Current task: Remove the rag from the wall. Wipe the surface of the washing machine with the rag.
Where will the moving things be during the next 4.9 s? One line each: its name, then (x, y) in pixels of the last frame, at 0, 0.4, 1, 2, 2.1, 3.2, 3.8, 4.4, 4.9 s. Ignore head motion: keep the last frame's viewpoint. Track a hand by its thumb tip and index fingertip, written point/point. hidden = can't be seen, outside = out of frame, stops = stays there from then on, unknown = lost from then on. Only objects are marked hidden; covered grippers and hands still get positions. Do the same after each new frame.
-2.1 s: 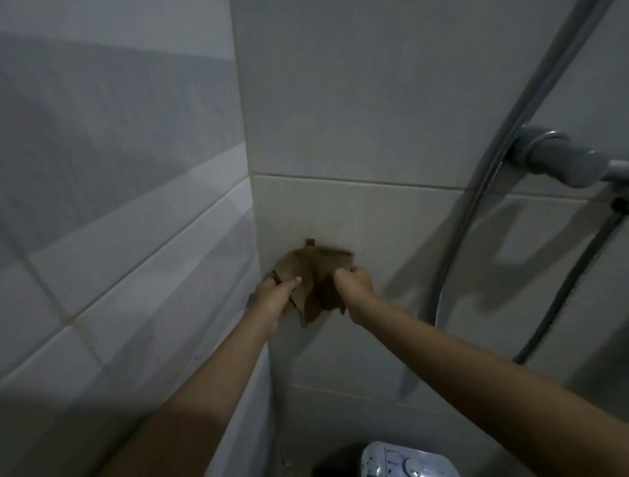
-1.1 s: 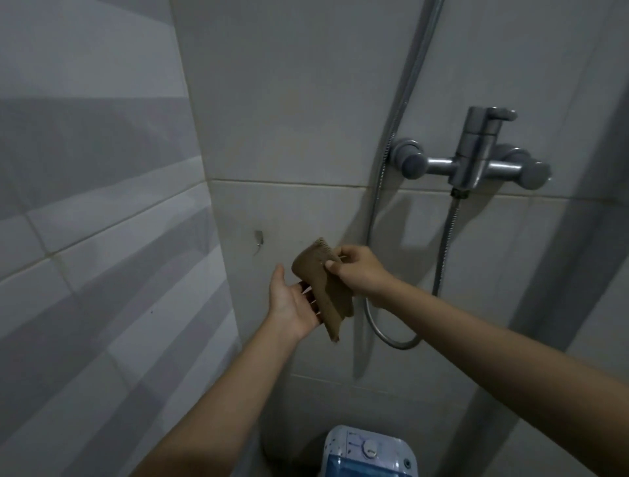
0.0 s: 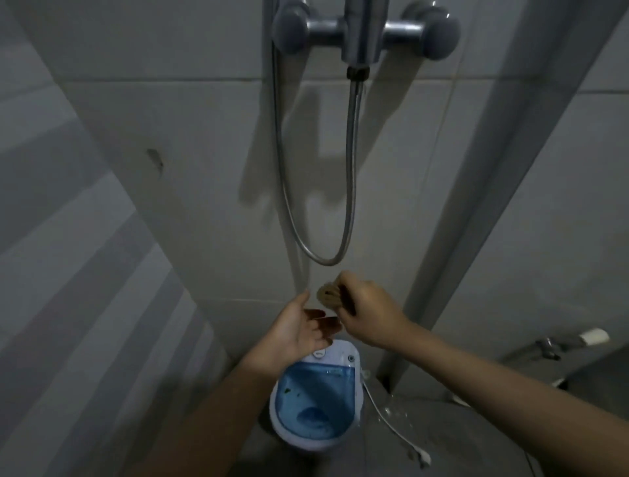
brown rag: (333, 296) (337, 338) (315, 353) (304, 337) (298, 341) (271, 399) (287, 437) (323, 450) (342, 349)
left hand: (314, 294)/(334, 310) (321, 340)/(334, 330) (313, 337)/(313, 345) (280, 423)/(268, 368) (279, 434)/(274, 374) (280, 437)/(279, 377) (281, 436)/(278, 376) (288, 439)/(278, 380) (290, 438)/(277, 379)
right hand: (339, 302)/(338, 292) (339, 333)/(342, 329) (310, 362)/(315, 337) (310, 344)/(307, 332) (306, 351)/(300, 336) (280, 412)/(265, 399) (299, 447)/(283, 442) (337, 446)/(317, 447) (347, 360)/(343, 338)

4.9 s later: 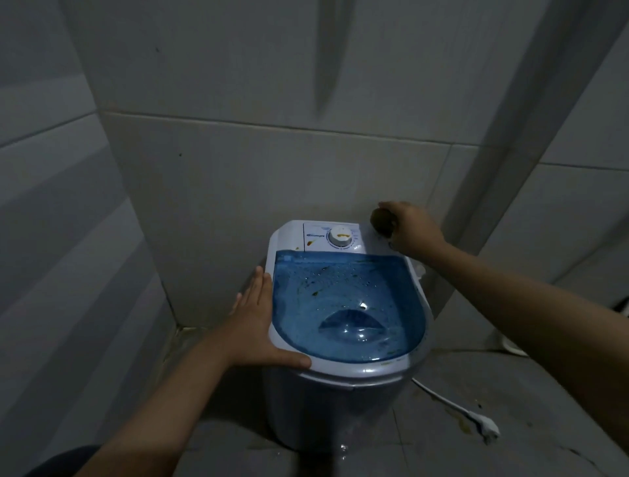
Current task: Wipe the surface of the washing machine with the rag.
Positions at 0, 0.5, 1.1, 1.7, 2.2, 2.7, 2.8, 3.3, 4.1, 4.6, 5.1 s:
brown rag: (382, 222) (397, 251) (421, 302) (406, 347) (342, 308) (294, 227) (293, 232) (314, 244) (339, 238) (287, 229) (301, 255)
right hand: (393, 237)/(382, 205) (405, 266)/(393, 239) (443, 325)/(421, 294) (435, 424)/(413, 367) (358, 309)/(342, 289) (308, 237)/(294, 224) (309, 245)/(293, 226) (335, 241)/(308, 234) (363, 250)/(340, 224) (297, 231)/(280, 209) (331, 259)/(293, 251)

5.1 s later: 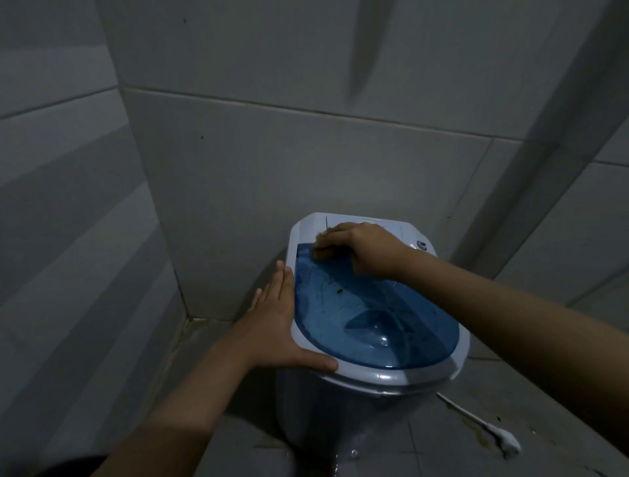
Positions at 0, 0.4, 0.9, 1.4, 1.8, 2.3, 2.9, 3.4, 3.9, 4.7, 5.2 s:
brown rag: (325, 250) (378, 256) (392, 220) (406, 242) (414, 279) (426, 315) (421, 362) (375, 244) (316, 256) (351, 257) (360, 280)
right hand: (357, 255)/(316, 245) (395, 261)/(365, 252) (396, 224)/(385, 202) (415, 248)/(396, 230) (429, 292)/(404, 266) (441, 342)/(412, 301) (429, 379)/(411, 360) (385, 249)/(387, 238) (332, 264)/(321, 250) (358, 260)/(342, 240) (375, 287)/(346, 268)

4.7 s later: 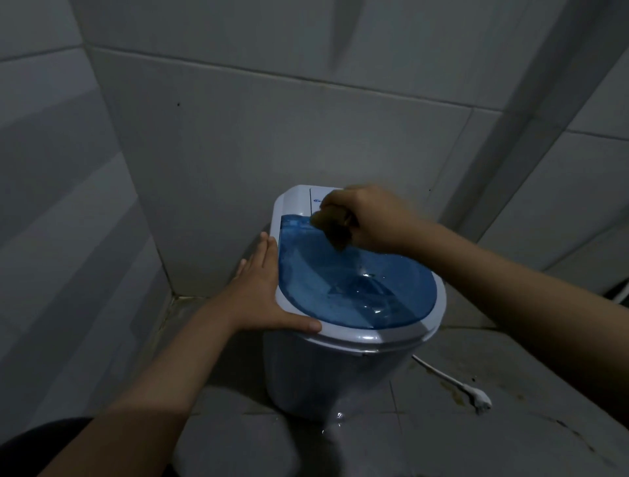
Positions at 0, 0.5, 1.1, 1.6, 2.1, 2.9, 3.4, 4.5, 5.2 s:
brown rag: (333, 225) (343, 248) (382, 287) (361, 223) (392, 247) (398, 325) (347, 275) (344, 271) (376, 272)
left hand: (320, 326)/(281, 228) (319, 328)/(279, 228) (339, 311)/(297, 218) (343, 306)/(301, 227) stops
right hand: (341, 228)/(324, 209) (357, 255)/(329, 237) (389, 294)/(361, 280) (368, 230)/(354, 212) (410, 259)/(379, 235) (419, 332)/(382, 311) (363, 281)/(332, 263) (348, 276)/(325, 264) (384, 268)/(362, 256)

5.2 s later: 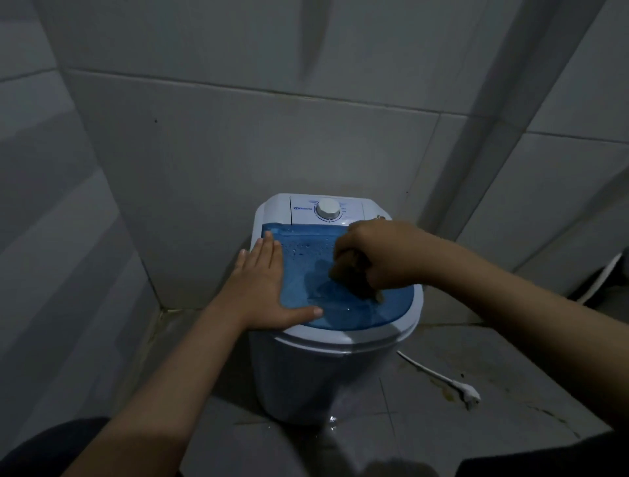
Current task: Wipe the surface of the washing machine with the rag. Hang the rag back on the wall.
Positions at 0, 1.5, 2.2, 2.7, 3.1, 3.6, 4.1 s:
brown rag: (353, 274) (376, 18) hidden hidden hidden outside outside
left hand: (323, 310)/(281, 233) (347, 21)/outside unknown
right hand: (360, 271)/(339, 261) (399, 22)/(392, 2) unknown

